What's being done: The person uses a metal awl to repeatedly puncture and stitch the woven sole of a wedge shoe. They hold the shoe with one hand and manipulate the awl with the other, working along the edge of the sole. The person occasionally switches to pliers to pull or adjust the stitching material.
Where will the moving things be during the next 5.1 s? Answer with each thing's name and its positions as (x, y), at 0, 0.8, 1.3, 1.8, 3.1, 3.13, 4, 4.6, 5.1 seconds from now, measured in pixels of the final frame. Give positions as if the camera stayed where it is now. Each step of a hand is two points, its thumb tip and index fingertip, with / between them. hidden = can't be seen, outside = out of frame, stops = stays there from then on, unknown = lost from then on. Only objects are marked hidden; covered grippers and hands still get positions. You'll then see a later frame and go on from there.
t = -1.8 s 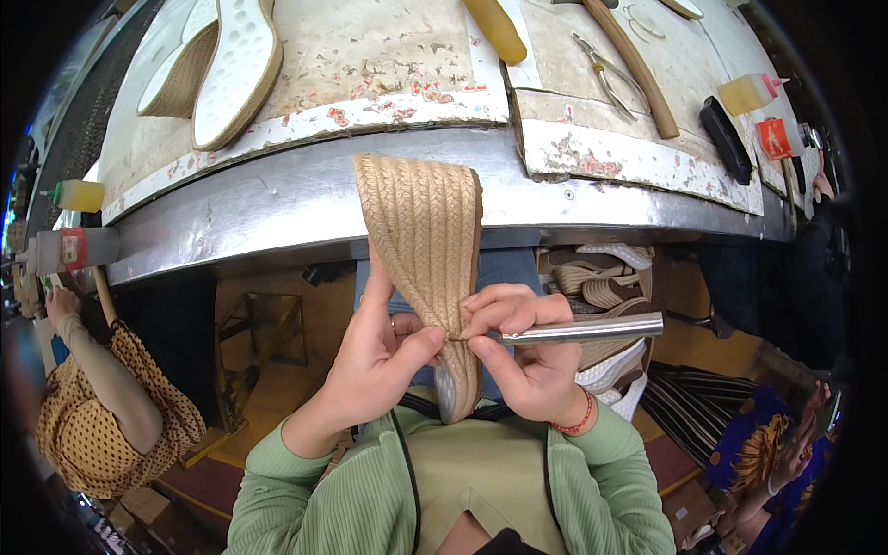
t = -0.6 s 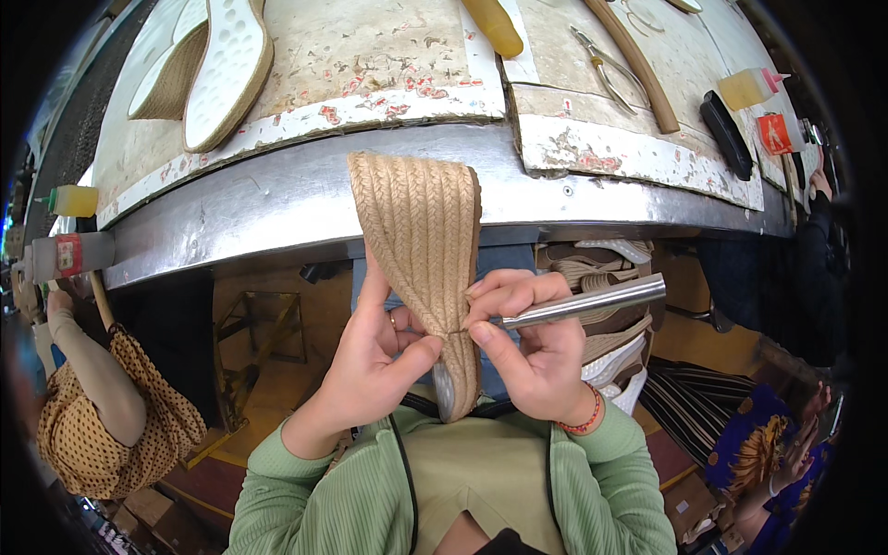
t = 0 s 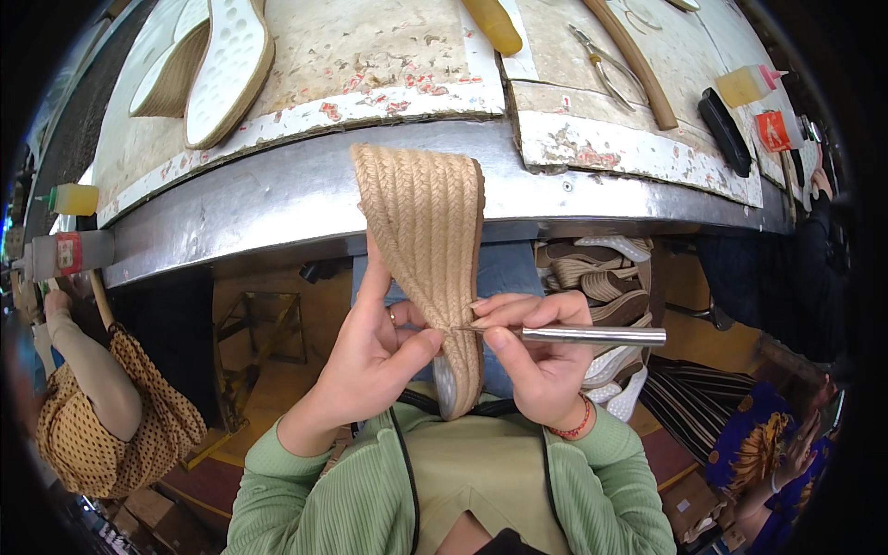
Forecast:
metal-handled awl: (576, 334) (558, 392) (566, 354) (565, 354) (569, 344) (569, 335) (536, 243) (565, 282) (519, 244)
left hand: (436, 333)/(404, 235) (440, 345)/(403, 240) (432, 331)/(392, 236) (436, 327)/(372, 225) (430, 330)/(403, 235) (431, 330)/(403, 234) (440, 342)/(413, 239) (439, 338)/(396, 227) (438, 344)/(404, 237)
right hand: (490, 337)/(529, 317) (474, 354)/(504, 356) (484, 346)/(523, 331) (483, 344)/(521, 331) (480, 341)/(516, 326) (483, 338)/(518, 321) (467, 310)/(480, 266) (480, 315)/(493, 293) (465, 306)/(474, 272)

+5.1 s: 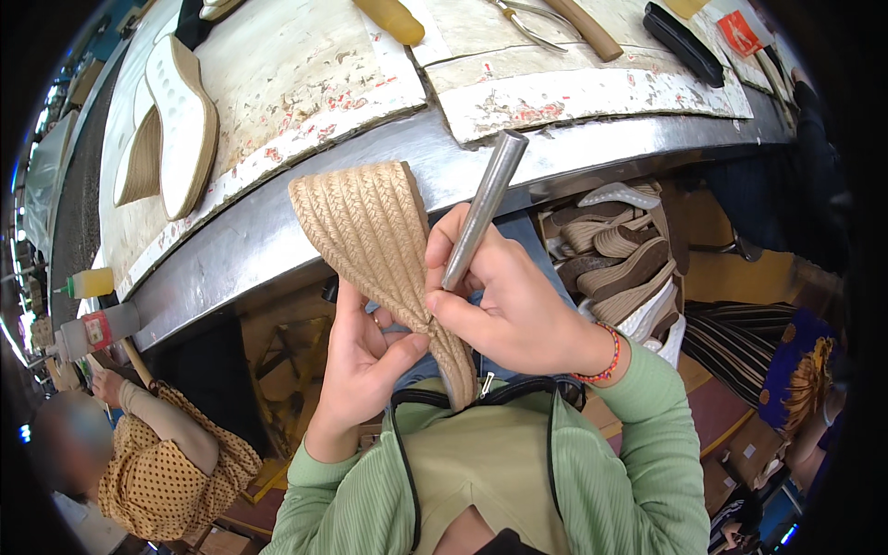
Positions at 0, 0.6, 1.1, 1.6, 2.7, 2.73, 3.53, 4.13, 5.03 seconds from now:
metal-handled awl: (476, 226) (478, 219) (530, 382) (530, 263) (436, 224) (438, 223) (490, 226) (492, 228) (548, 366)
left hand: (425, 341)/(376, 247) (423, 340)/(373, 248) (419, 339)/(374, 249) (414, 322)/(372, 242) (416, 321)/(365, 245) (416, 321)/(364, 245) (415, 313)/(366, 238) (413, 312)/(363, 238) (409, 322)/(357, 236)
right hand: (437, 300)/(436, 265) (433, 301)/(437, 259) (451, 364)/(460, 351) (454, 316)/(465, 248) (432, 306)/(426, 266) (433, 307)/(427, 267) (445, 302)/(449, 256) (440, 309)/(445, 269) (466, 343)/(485, 339)

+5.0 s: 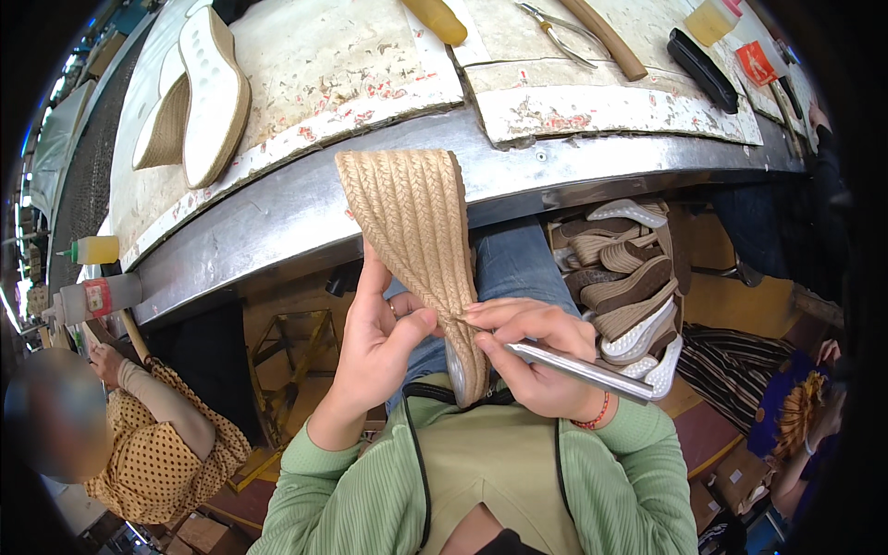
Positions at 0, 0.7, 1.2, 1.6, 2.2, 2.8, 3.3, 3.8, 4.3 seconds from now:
metal-handled awl: (562, 362) (573, 336) (565, 346) (570, 301) (576, 263) (572, 284) (576, 307) (577, 310) (573, 299)
left hand: (427, 312)/(381, 224) (431, 313)/(382, 223) (432, 315)/(383, 225) (432, 304)/(387, 224) (433, 304)/(380, 221) (446, 325)/(384, 225) (431, 330)/(384, 256) (443, 331)/(403, 281) (443, 333)/(434, 314)
right hand: (483, 335)/(504, 332) (483, 330)/(502, 319) (481, 329)/(502, 318) (481, 314)/(503, 285) (497, 297)/(522, 264) (494, 315)/(519, 286) (495, 323)/(524, 300) (500, 322)/(531, 304) (498, 319)/(528, 296)

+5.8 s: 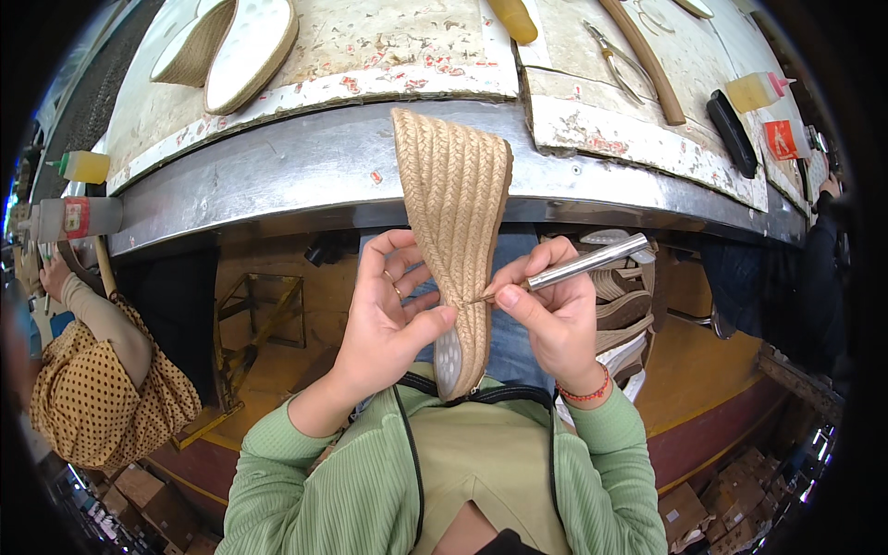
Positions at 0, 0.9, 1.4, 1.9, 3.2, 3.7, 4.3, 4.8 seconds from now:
metal-handled awl: (569, 269) (574, 267) (567, 262) (580, 264) (569, 285) (567, 303) stops
right hand: (504, 295)/(530, 268) (505, 294)/(530, 267) (493, 296)/(519, 267) (511, 292)/(536, 263) (497, 301)/(528, 277) (489, 305)/(520, 289) stops

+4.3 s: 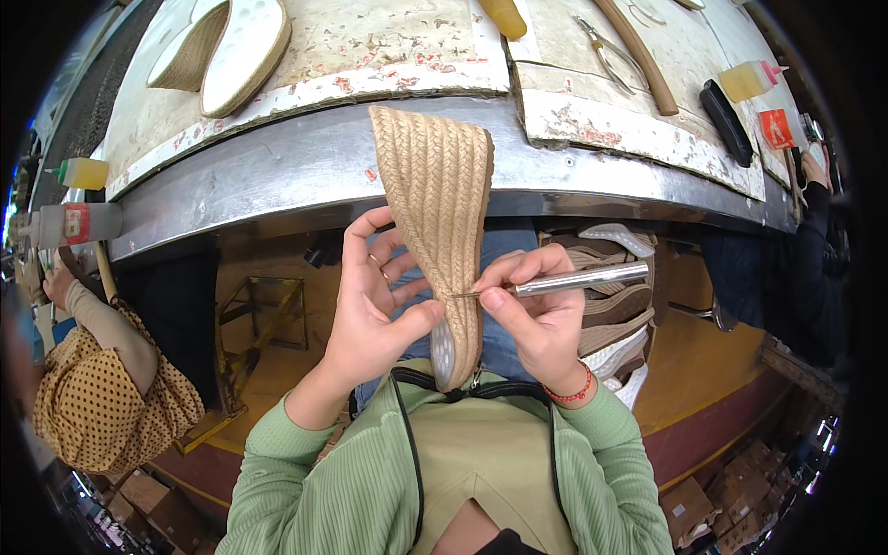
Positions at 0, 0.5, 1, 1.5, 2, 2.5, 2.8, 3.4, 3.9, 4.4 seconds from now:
metal-handled awl: (563, 282) (565, 288) (559, 256) (562, 256) (554, 250) (538, 254) (554, 245) (549, 247) (539, 236) (549, 241)
right hand: (487, 298)/(518, 276) (484, 298)/(518, 279) (480, 289)/(509, 264) (484, 286)/(515, 260) (487, 282)/(511, 256) (479, 298)/(497, 267) (486, 280)/(512, 249) (480, 283)/(503, 256) (481, 294)/(502, 258) (485, 281)/(505, 253)

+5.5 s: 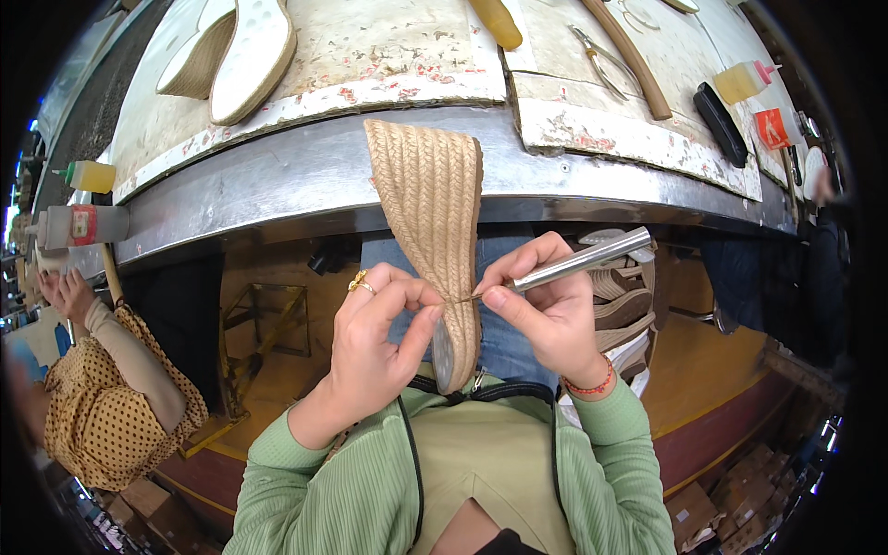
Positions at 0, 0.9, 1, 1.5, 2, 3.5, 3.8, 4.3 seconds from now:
woven jute wedge sole: (436, 232) (435, 233) (435, 234) (438, 237) (439, 233) (452, 256) (449, 255) hidden
metal-handled awl: (566, 265) (546, 252) (546, 251) (591, 232) (560, 76) stops
small metal pliers: (598, 60) (598, 60) (598, 60) (598, 60) (598, 60) (540, 362) (527, 368) (521, 365)
left hand: (432, 309)/(431, 301) (436, 298)/(392, 230) (437, 299)/(392, 229) (434, 310)/(426, 301) (444, 305)/(436, 309) (461, 297)/(441, 235) (471, 306)/(434, 243) unknown
right hand: (493, 294)/(516, 271) (482, 286)/(500, 259) (483, 287)/(503, 259) (520, 263)/(540, 232) (588, 95)/(596, 82) (540, 355)/(529, 388) (530, 359)/(520, 396) (524, 355)/(522, 395)

